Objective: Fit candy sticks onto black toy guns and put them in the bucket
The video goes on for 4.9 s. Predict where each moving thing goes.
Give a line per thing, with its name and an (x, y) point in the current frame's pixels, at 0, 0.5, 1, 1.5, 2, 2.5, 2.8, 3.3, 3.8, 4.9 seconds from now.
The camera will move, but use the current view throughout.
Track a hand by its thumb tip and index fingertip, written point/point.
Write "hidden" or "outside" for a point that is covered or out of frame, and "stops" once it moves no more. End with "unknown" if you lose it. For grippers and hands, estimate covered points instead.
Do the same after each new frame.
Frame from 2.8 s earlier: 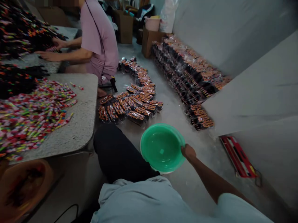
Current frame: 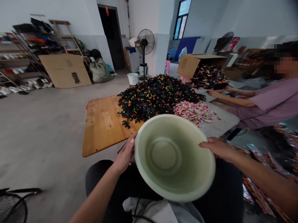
green plastic basin: (175, 157) (160, 156) (159, 148) stops
black toy gun: hidden hidden hidden hidden hidden (161, 122) (161, 125) (166, 121) (166, 123) (164, 137)
pink candy stick: hidden hidden hidden hidden hidden (177, 120) (170, 121) (172, 121) (173, 122) (171, 137)
right hand: (199, 145)/(200, 149) (181, 151)/(180, 151) unknown

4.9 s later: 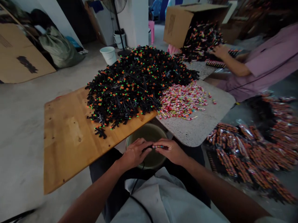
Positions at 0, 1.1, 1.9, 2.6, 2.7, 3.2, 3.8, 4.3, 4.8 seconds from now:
black toy gun: (149, 147) (136, 156) hidden hidden hidden hidden hidden hidden hidden
black toy gun: hidden (102, 141) (140, 143) (139, 153) (138, 155) (138, 156) (137, 161) hidden hidden
pink candy stick: hidden hidden (150, 135) (153, 141) (153, 141) (153, 140) (150, 143) hidden hidden
left hand: (150, 149)/(155, 144) (103, 144)/(104, 140) (146, 140)/(147, 138) (148, 148)/(150, 151) (147, 148)/(151, 150) (150, 146)/(149, 150) (150, 152)/(153, 155) (134, 136)/(138, 133) (127, 119)/(129, 115)
right hand: (156, 150)/(152, 148) (167, 122)/(168, 123) (149, 135)/(149, 134) (151, 142)/(150, 141) (151, 142)/(150, 141) (150, 139)/(151, 139) (148, 143)/(148, 142) (167, 118)/(166, 118) (166, 117)/(168, 115)

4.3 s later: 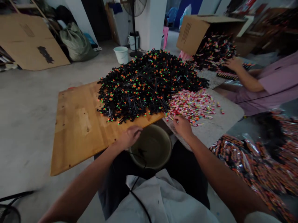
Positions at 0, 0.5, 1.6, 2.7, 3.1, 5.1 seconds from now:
pink candy stick: hidden hidden (159, 124) (165, 131) (165, 133) hidden
left hand: (139, 133)/(143, 131) (134, 116)/(136, 113) (155, 136)/(154, 131) (158, 135)/(160, 137) (158, 138)/(159, 141) (130, 126)/(127, 124)
right hand: (173, 121)/(171, 121) (172, 120)/(174, 118) (160, 124)/(159, 123) (163, 131)/(163, 130) (163, 131)/(164, 132) (170, 118)/(170, 117)

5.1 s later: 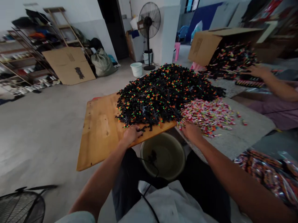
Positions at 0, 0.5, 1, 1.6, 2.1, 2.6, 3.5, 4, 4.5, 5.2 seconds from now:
black toy gun: (141, 129) (146, 134) (158, 137) (159, 138) (160, 137) (162, 141) hidden hidden hidden hidden
black toy gun: hidden hidden hidden hidden hidden hidden hidden hidden (130, 122) (153, 138)
pink candy stick: hidden (167, 134) (171, 134) (171, 135) (172, 136) (173, 137) hidden hidden hidden hidden
left hand: (144, 132)/(141, 130) (149, 139)/(150, 132) (165, 139)/(165, 140) (166, 140)/(168, 139) (166, 139)/(169, 137) (168, 144)/(169, 147) unknown
right hand: (183, 126)/(183, 125) (166, 133)/(166, 134) (171, 133)/(170, 134) (170, 134)/(171, 136) (171, 134)/(172, 137) (171, 134)/(171, 138) (180, 125)/(180, 125) (182, 132)/(184, 134) (166, 133)/(166, 133) (165, 131)/(165, 131)

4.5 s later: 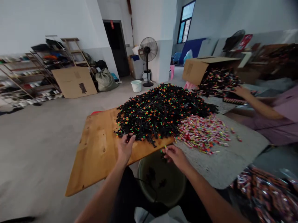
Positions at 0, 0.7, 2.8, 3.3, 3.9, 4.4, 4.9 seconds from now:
black toy gun: (129, 138) (151, 156) hidden hidden hidden hidden hidden
black toy gun: hidden hidden hidden hidden (167, 173) (165, 164) (161, 168)
left hand: (135, 135)/(133, 136) (159, 154)/(159, 154) unknown

